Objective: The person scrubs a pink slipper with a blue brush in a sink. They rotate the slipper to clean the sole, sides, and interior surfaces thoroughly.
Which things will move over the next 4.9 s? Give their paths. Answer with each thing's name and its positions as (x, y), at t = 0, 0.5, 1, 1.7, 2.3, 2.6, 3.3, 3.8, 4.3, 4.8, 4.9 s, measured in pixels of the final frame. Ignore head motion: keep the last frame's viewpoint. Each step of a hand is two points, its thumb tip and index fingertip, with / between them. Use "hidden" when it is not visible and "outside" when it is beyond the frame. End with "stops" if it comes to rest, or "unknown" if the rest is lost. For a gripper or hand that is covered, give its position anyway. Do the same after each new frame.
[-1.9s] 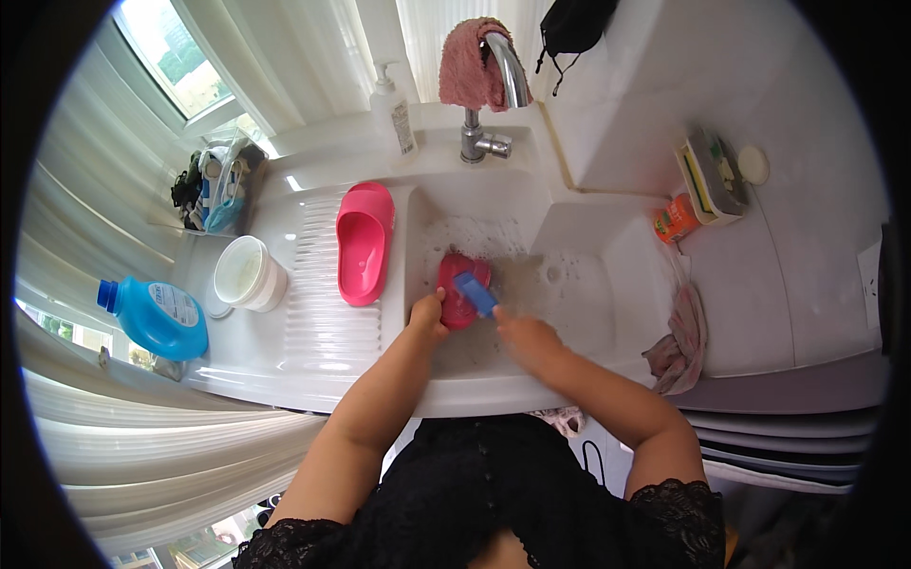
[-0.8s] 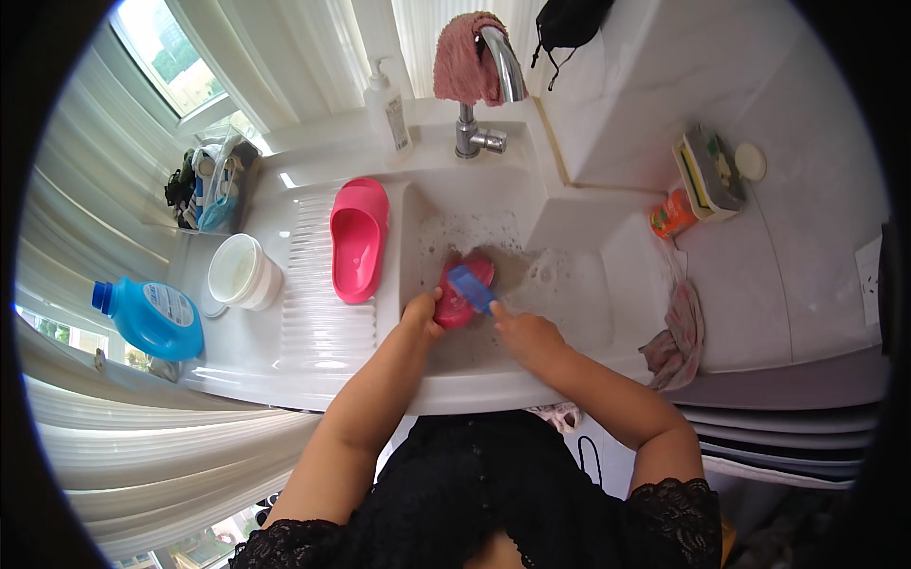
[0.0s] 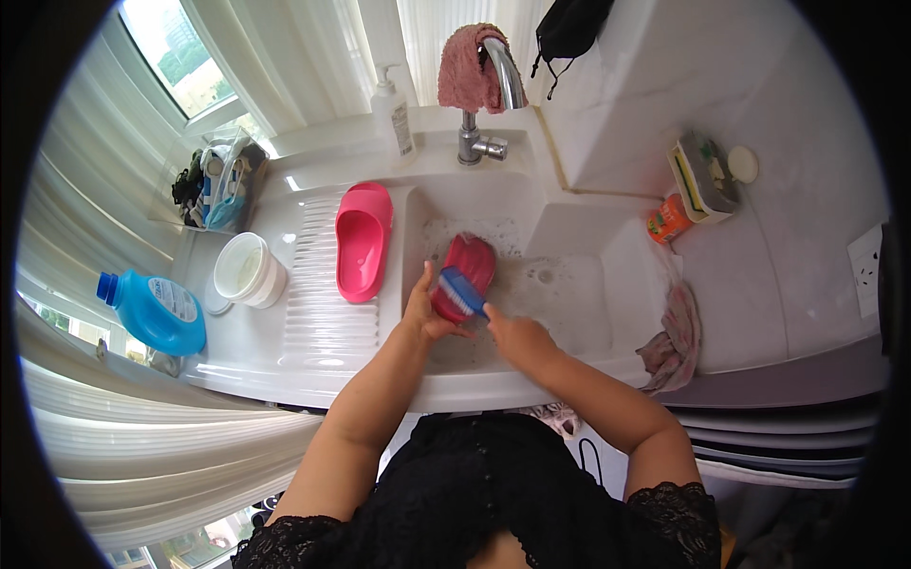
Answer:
blue scrubbing brush: (464, 293) (442, 300) (469, 295) (444, 295) (439, 289) (463, 299) (460, 296) (494, 284) (462, 303) (471, 281) (448, 298)
left hand: (436, 264)/(466, 277) (434, 278)/(457, 276) (435, 284)/(453, 279) (437, 279)/(455, 271) (441, 276)/(456, 269) (446, 284)/(461, 277) (442, 285)/(459, 280) (434, 287)/(459, 290) (427, 274)/(455, 283) (434, 282)/(460, 291) (429, 281)/(456, 289)
right hand: (492, 327)/(492, 309) (476, 332)/(474, 311) (491, 328)/(489, 310) (479, 339)/(474, 313) (480, 335)/(469, 306) (500, 338)/(492, 313) (495, 326)/(490, 307) (517, 308)/(517, 301) (495, 327)/(494, 315) (489, 312)/(488, 300) (482, 325)/(479, 311)

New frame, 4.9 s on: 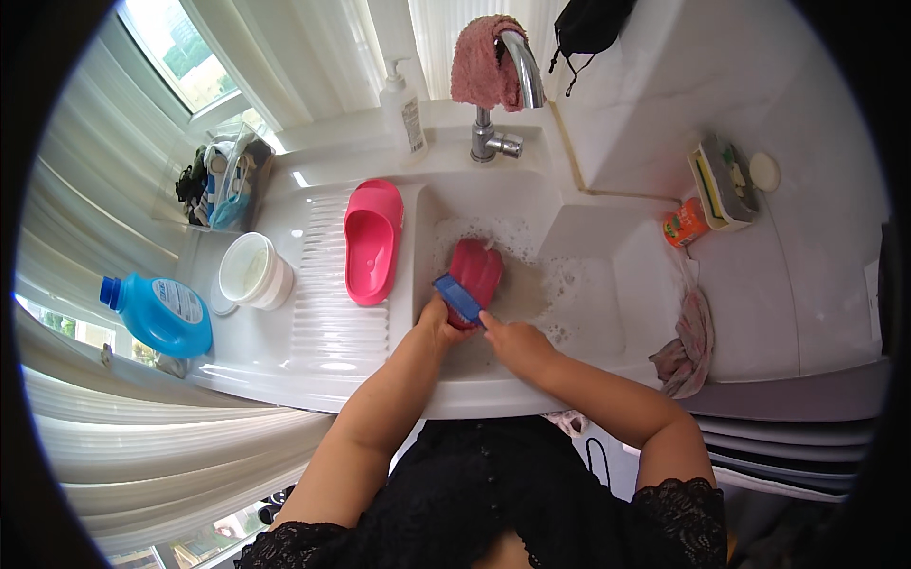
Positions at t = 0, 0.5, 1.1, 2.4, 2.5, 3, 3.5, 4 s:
blue scrubbing brush: (460, 299) (525, 291) (481, 263) (460, 287) (472, 269) (471, 256) (484, 286) (492, 291)
right hand: (494, 327)/(491, 312) (542, 311)/(542, 301) (506, 285)/(506, 281) (496, 305)/(488, 285) (503, 293)/(499, 273) (492, 291)/(490, 279) (513, 316)/(515, 299) (531, 332)/(524, 305)

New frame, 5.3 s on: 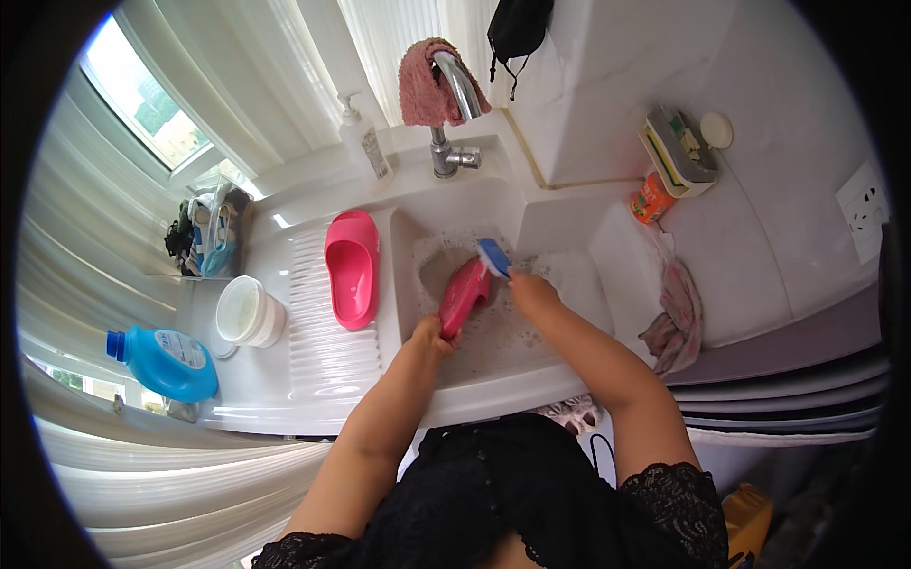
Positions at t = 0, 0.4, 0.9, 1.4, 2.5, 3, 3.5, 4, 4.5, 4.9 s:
pink slipper: (464, 296) (453, 293) (458, 307) (451, 322) (459, 314) (463, 310) (465, 323) (473, 315) (462, 298) (465, 295)
blue scrubbing brush: (495, 259) (456, 289) (490, 281) (450, 306) (459, 265) (452, 273) (500, 279) (476, 271) (470, 238) (494, 240)
left hand: (434, 311)/(447, 313) (424, 308)/(439, 312) (462, 328)/(457, 330) (465, 324)/(461, 323) (459, 321)/(440, 288) (463, 321)/(450, 287) (464, 327)/(460, 315) (469, 308)/(467, 296) (460, 303)/(440, 273) (461, 303)/(442, 276)
right hand: (506, 286)/(504, 272) (489, 316)/(486, 302) (497, 300)/(502, 310) (476, 326)/(473, 318) (485, 293)/(484, 276) (473, 309)/(469, 290) (502, 294)/(505, 287) (491, 301)/(489, 286) (484, 274)/(482, 254) (509, 271)/(509, 257)

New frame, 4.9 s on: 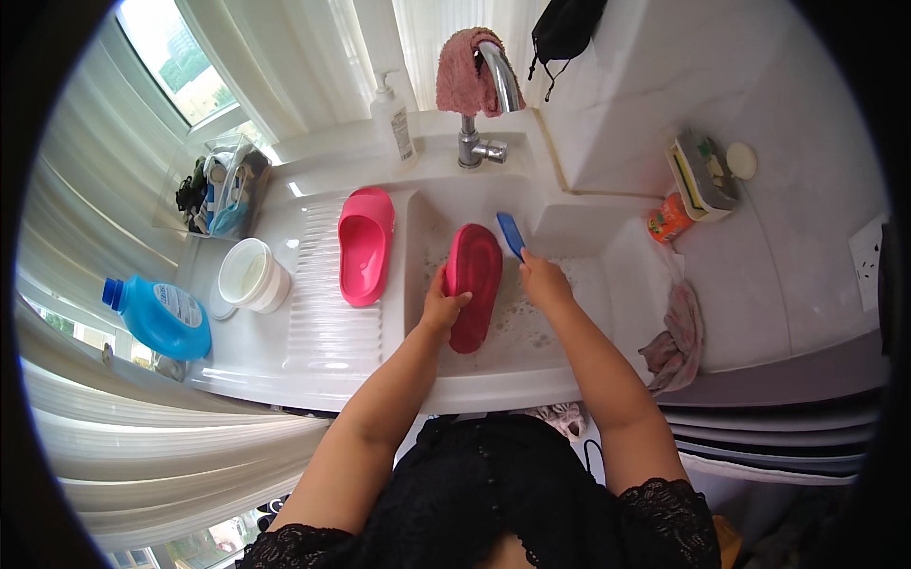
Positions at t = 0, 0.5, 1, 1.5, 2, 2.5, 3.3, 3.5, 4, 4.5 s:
pink slipper: (474, 286) (474, 304) (464, 292) (459, 290) (463, 307) (463, 304) (475, 298) stops
blue scrubbing brush: (511, 236) (493, 264) (478, 254) (490, 276) (510, 276) (456, 277) (486, 247) (496, 241) (451, 276) (496, 239)
left hand: (469, 294)/(454, 264) (468, 294)/(469, 286) (457, 287)/(458, 276) (458, 286)/(458, 274) (459, 294)/(456, 287) (466, 293)/(460, 283) (474, 291)/(471, 277) stops
right hand: (522, 269)/(523, 254) (508, 296)/(509, 281) (495, 297)/(494, 278) (508, 308)/(508, 287) (513, 291)/(515, 282) (488, 304)/(485, 286) (499, 293)/(497, 270) (506, 289)/(505, 268) (485, 310)/(481, 289) (504, 280)/(505, 259)

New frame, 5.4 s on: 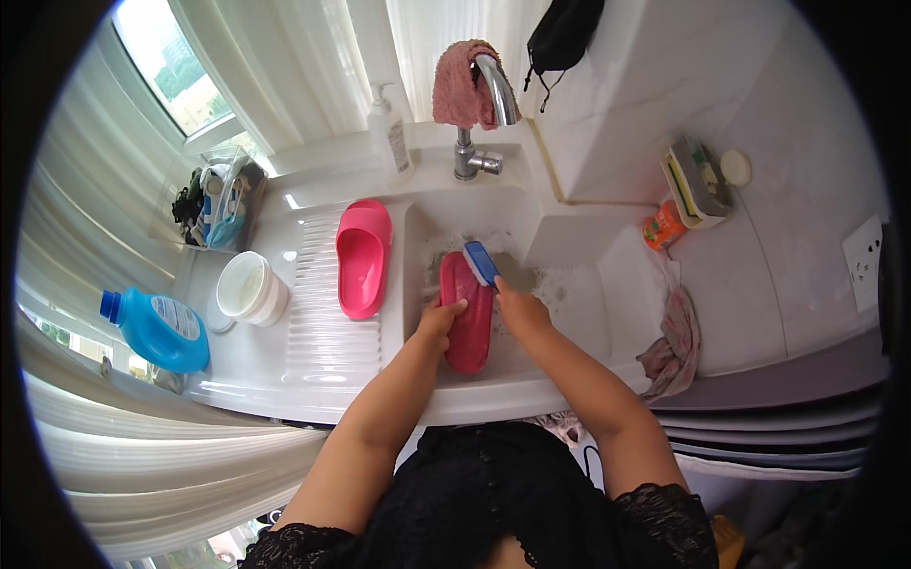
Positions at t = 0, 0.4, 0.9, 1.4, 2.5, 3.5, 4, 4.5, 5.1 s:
pink slipper: (467, 312) (461, 301) (458, 301) (469, 304) (478, 301) (452, 289) (459, 290) (478, 297) (464, 296)
blue scrubbing brush: (483, 265) (475, 271) (470, 277) (484, 253) (470, 270) (473, 322) (497, 325) (497, 309) (526, 321)
left hand: (463, 300)/(458, 294) (458, 295)/(452, 285) (456, 293)/(452, 288) (467, 296)/(463, 285) (475, 299)/(472, 281) (442, 279)/(448, 276) (448, 279)/(459, 277) (463, 283)/(474, 283) (448, 280)/(461, 282)
right hand: (492, 305)/(492, 288) (495, 314)/(494, 294) (496, 315)/(493, 292) (498, 301)/(494, 280) (507, 313)/(496, 289) (514, 349)/(506, 323) (528, 375)/(521, 346) (524, 362)/(519, 334) (543, 333)/(541, 316)

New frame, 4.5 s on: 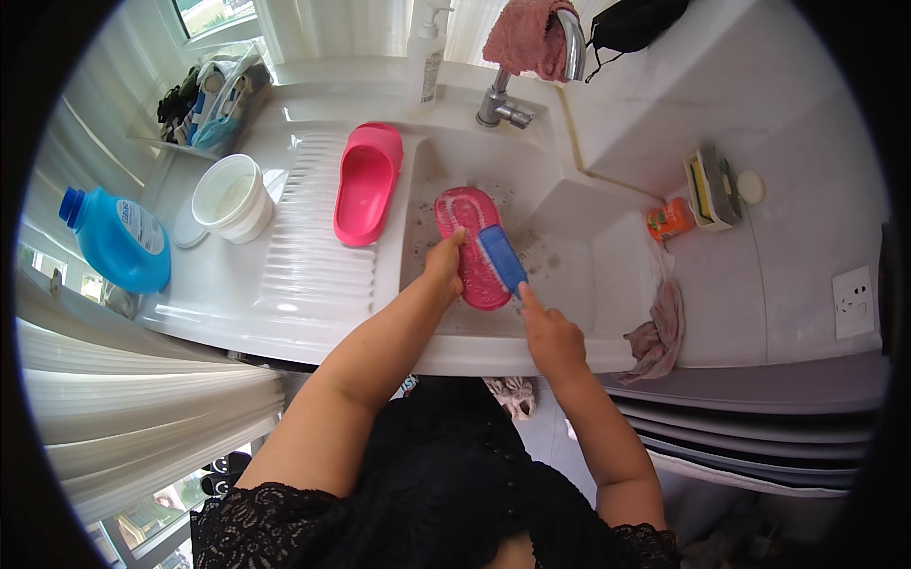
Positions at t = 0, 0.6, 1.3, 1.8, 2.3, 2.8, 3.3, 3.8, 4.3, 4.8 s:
pink slipper: (474, 248) (461, 244) (446, 244) (451, 219) (483, 216) (460, 209) (470, 222) (461, 238) (476, 241) (453, 239)
blue scrubbing brush: (504, 260) (517, 281) (534, 261) (525, 265) (538, 227) (538, 252) (530, 241) (515, 278) (512, 228) (499, 268)
left hand: (462, 230)/(472, 233) (448, 224)/(460, 229) (438, 228)/(442, 229) (446, 203)/(443, 202) (464, 195)/(459, 199) (453, 196)/(458, 194) (458, 206)/(467, 205) (446, 222)/(454, 223) (463, 220)/(477, 227) (448, 219)/(453, 224)
right hand: (523, 320)/(522, 290) (533, 296)/(533, 279) (556, 302)/(550, 279) (552, 311)/(548, 286) (553, 282)/(552, 257) (558, 301)/(558, 274) (551, 290)/(549, 263) (536, 295)/(529, 279) (533, 284)/(529, 258) (526, 310)/(522, 285)

